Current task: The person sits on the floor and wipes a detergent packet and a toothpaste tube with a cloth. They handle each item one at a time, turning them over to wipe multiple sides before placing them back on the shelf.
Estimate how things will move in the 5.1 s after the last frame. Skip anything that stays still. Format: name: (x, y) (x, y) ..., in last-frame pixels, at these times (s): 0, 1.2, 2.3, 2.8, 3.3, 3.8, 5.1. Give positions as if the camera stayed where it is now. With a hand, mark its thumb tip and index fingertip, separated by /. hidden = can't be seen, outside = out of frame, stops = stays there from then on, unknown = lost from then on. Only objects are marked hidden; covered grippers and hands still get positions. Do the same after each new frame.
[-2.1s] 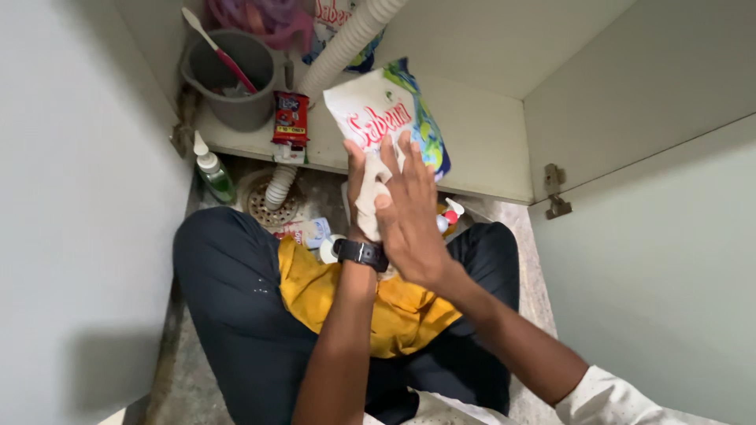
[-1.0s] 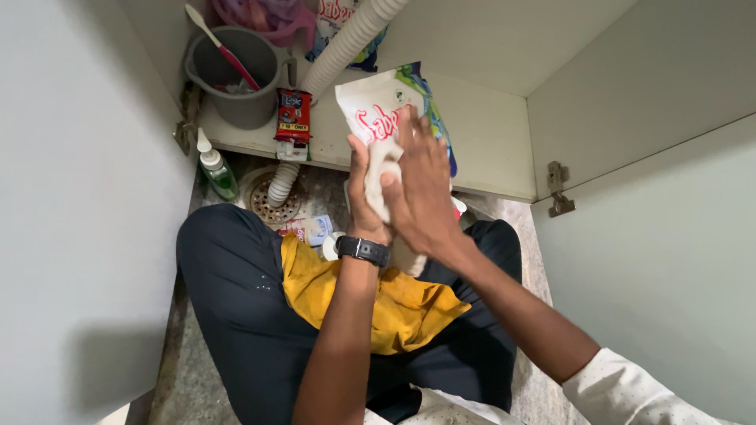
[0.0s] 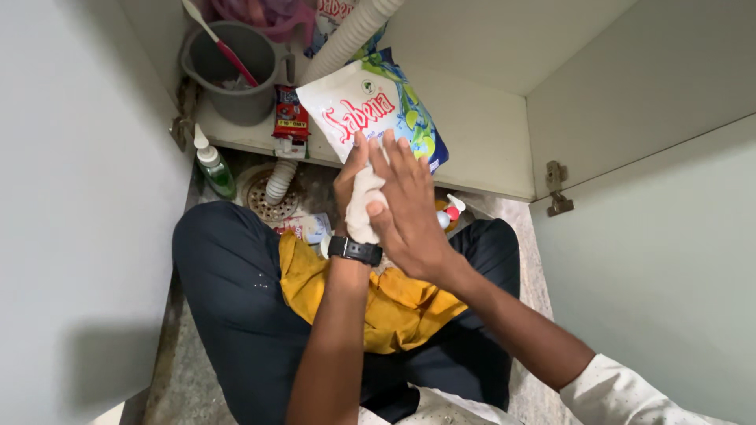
Sabena dishwash powder packet: (378, 124) (399, 164) (398, 157) (384, 160) (393, 221) (384, 204) (377, 189)
white wiping cloth: (366, 203) (447, 190) (396, 207) (372, 194) (438, 227) (435, 212) (372, 169)
left hand: (354, 144)/(381, 138) (404, 175)/(415, 159) (359, 146)/(386, 118) (363, 169)/(386, 167) (384, 185)/(403, 200) (361, 182)/(389, 178) (330, 176)/(361, 155)
right hand: (375, 208)/(379, 153) (438, 156)/(426, 143) (405, 207)/(410, 171) (384, 185)/(369, 140) (390, 168)/(382, 163) (404, 123)/(421, 100) (403, 175)/(392, 142)

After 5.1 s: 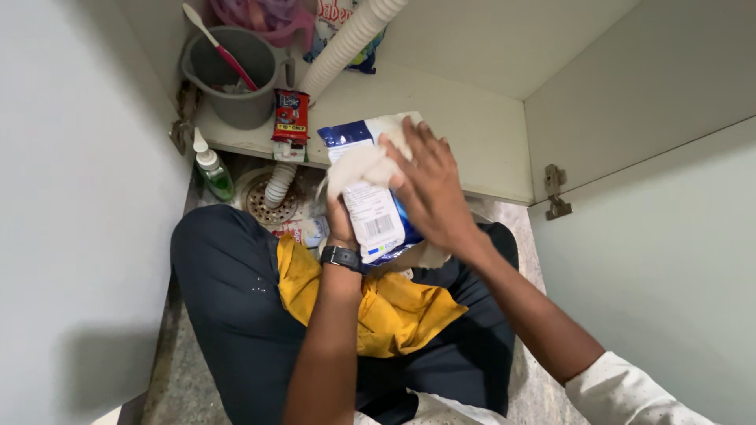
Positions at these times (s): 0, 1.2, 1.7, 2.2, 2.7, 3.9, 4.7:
Sabena dishwash powder packet: (376, 191) (362, 180) (384, 187) (384, 199) (388, 195) (400, 183) (385, 156)
white wiping cloth: (372, 171) (439, 224) (435, 251) (434, 247) (439, 176) (454, 218) (464, 177)
left hand: (330, 178)/(361, 158) (305, 167)/(340, 142) (342, 166)/(385, 151) (344, 169)/(386, 153) (342, 161)/(387, 156) (340, 155)/(387, 143) (309, 142)/(358, 123)
right hand: (402, 177)/(391, 145) (453, 156)/(440, 172) (393, 161)/(414, 146) (395, 149)/(393, 124) (447, 119)/(459, 108) (449, 123)/(449, 94) (476, 145)/(460, 132)

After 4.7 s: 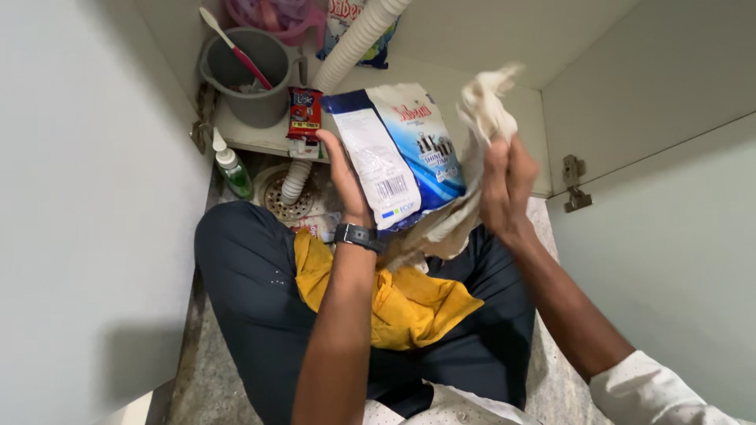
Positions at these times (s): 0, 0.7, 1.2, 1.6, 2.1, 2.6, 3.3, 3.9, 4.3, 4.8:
Sabena dishwash powder packet: (396, 153) (381, 141) (385, 143) (383, 145) (385, 144) (370, 126) (380, 128) (379, 146) (361, 152) (400, 143)
white wiping cloth: (475, 171) (378, 176) (400, 141) (378, 157) (385, 143) (370, 190) (429, 224) (428, 230) (433, 212) (384, 223)
left hand: (321, 142)/(369, 121) (314, 147)/(366, 121) (326, 145)/(359, 118) (331, 152)/(364, 128) (334, 146)/(367, 121) (330, 150)/(363, 120) (322, 138)/(357, 102) (365, 153)/(395, 142) (340, 161)/(378, 144) (378, 130)/(359, 107)
right hand: (486, 139)/(470, 126) (404, 201)/(396, 141) (410, 185)/(427, 127) (408, 195)/(401, 140) (422, 182)/(412, 128) (402, 229)/(413, 161) (442, 159)/(420, 157) (439, 158)/(417, 154) (442, 155)/(433, 155) (402, 201)/(408, 135)

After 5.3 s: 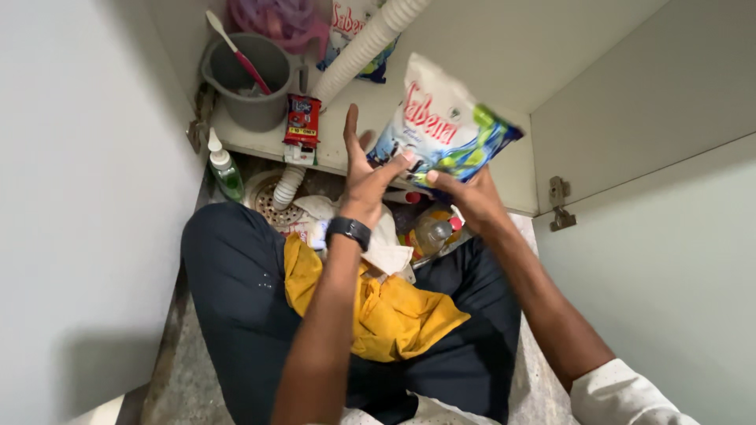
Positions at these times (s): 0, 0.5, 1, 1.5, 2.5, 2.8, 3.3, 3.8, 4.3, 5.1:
Sabena dishwash powder packet: (442, 130) (460, 126) (457, 117) (428, 68) (367, 27) (361, 21) (357, 21) (356, 17) (349, 16) (373, 38)
left hand: (408, 158)/(356, 109) (440, 157)/(413, 125) (436, 144)/(416, 123) (414, 113)/(384, 88) (393, 90)/(359, 69) (386, 90)/(354, 75) (386, 92)/(356, 78) (378, 95)/(352, 82) (372, 100)/(348, 87) (369, 187)/(366, 174)
right hand: (431, 177)/(435, 149) (442, 175)/(452, 140) (445, 162)/(449, 147) (429, 100)/(435, 96) (375, 69)/(384, 55) (371, 68)/(389, 41) (368, 66)/(384, 41) (343, 86)/(342, 71) (354, 76)/(349, 62) (400, 190)/(389, 180)

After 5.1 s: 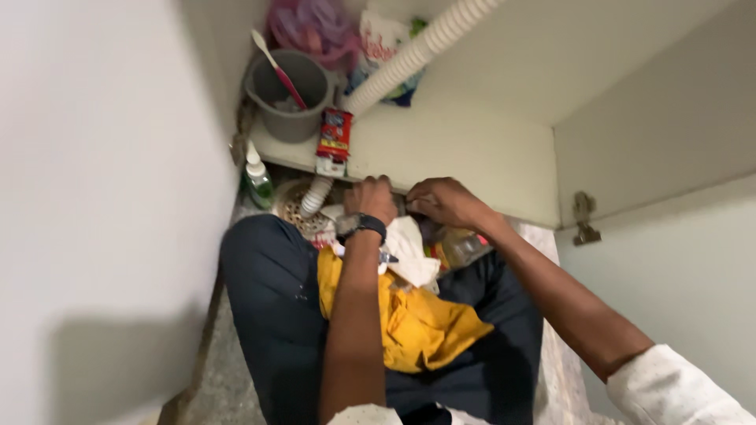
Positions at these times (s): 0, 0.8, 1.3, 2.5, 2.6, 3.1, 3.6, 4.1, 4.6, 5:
white wiping cloth: (406, 248) (421, 205) (424, 207) (453, 175) (454, 176) (458, 177) (461, 172) (464, 174) (466, 177) (439, 195)
red and white Colgate container: (325, 238) (325, 238) (325, 238) (349, 218) (353, 222) (358, 209) (384, 195) (391, 209) (416, 207) (414, 172)
left hand: (387, 201)/(385, 189) (327, 221)/(313, 219) (326, 227)/(318, 224) (348, 218)/(338, 205) (347, 223)/(339, 211) (362, 209)/(347, 192) (371, 178)/(366, 172) (376, 177)/(378, 174) (398, 174)/(401, 174) (397, 147)/(404, 149)
right hand: (418, 204)/(407, 195) (447, 190)/(441, 175) (454, 193)/(446, 178) (494, 153)/(485, 141) (492, 153)/(482, 140) (483, 152)/(478, 136) (487, 146)/(486, 132) (492, 151)/(488, 142) (487, 153)/(485, 145) (425, 208)/(422, 174)

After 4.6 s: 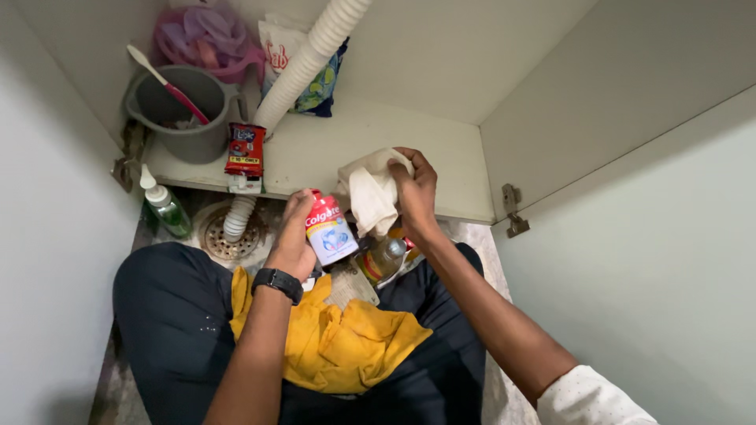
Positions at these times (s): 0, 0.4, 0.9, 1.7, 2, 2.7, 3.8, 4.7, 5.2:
white wiping cloth: (373, 191) (337, 218) (372, 225) (378, 238) (379, 240) (376, 239) (377, 221) (368, 246) (377, 266)
red and white Colgate container: (327, 229) (317, 194) (330, 223) (339, 227) (346, 228) (338, 224) (344, 214) (337, 230) (333, 223)
left hand: (305, 197)/(309, 195) (295, 169)/(307, 170) (301, 180)/(322, 185) (350, 217)/(333, 180) (356, 216)/(338, 178) (354, 209)/(335, 184) (357, 224)/(342, 173) (353, 214)/(325, 183) (342, 199)/(322, 169)
right hand: (393, 164)/(390, 155) (330, 232)/(318, 197) (386, 195)/(373, 195) (351, 197)/(339, 189) (356, 192)/(342, 191) (367, 181)/(357, 168) (385, 179)/(371, 178) (356, 202)/(345, 193) (341, 269)/(333, 179)

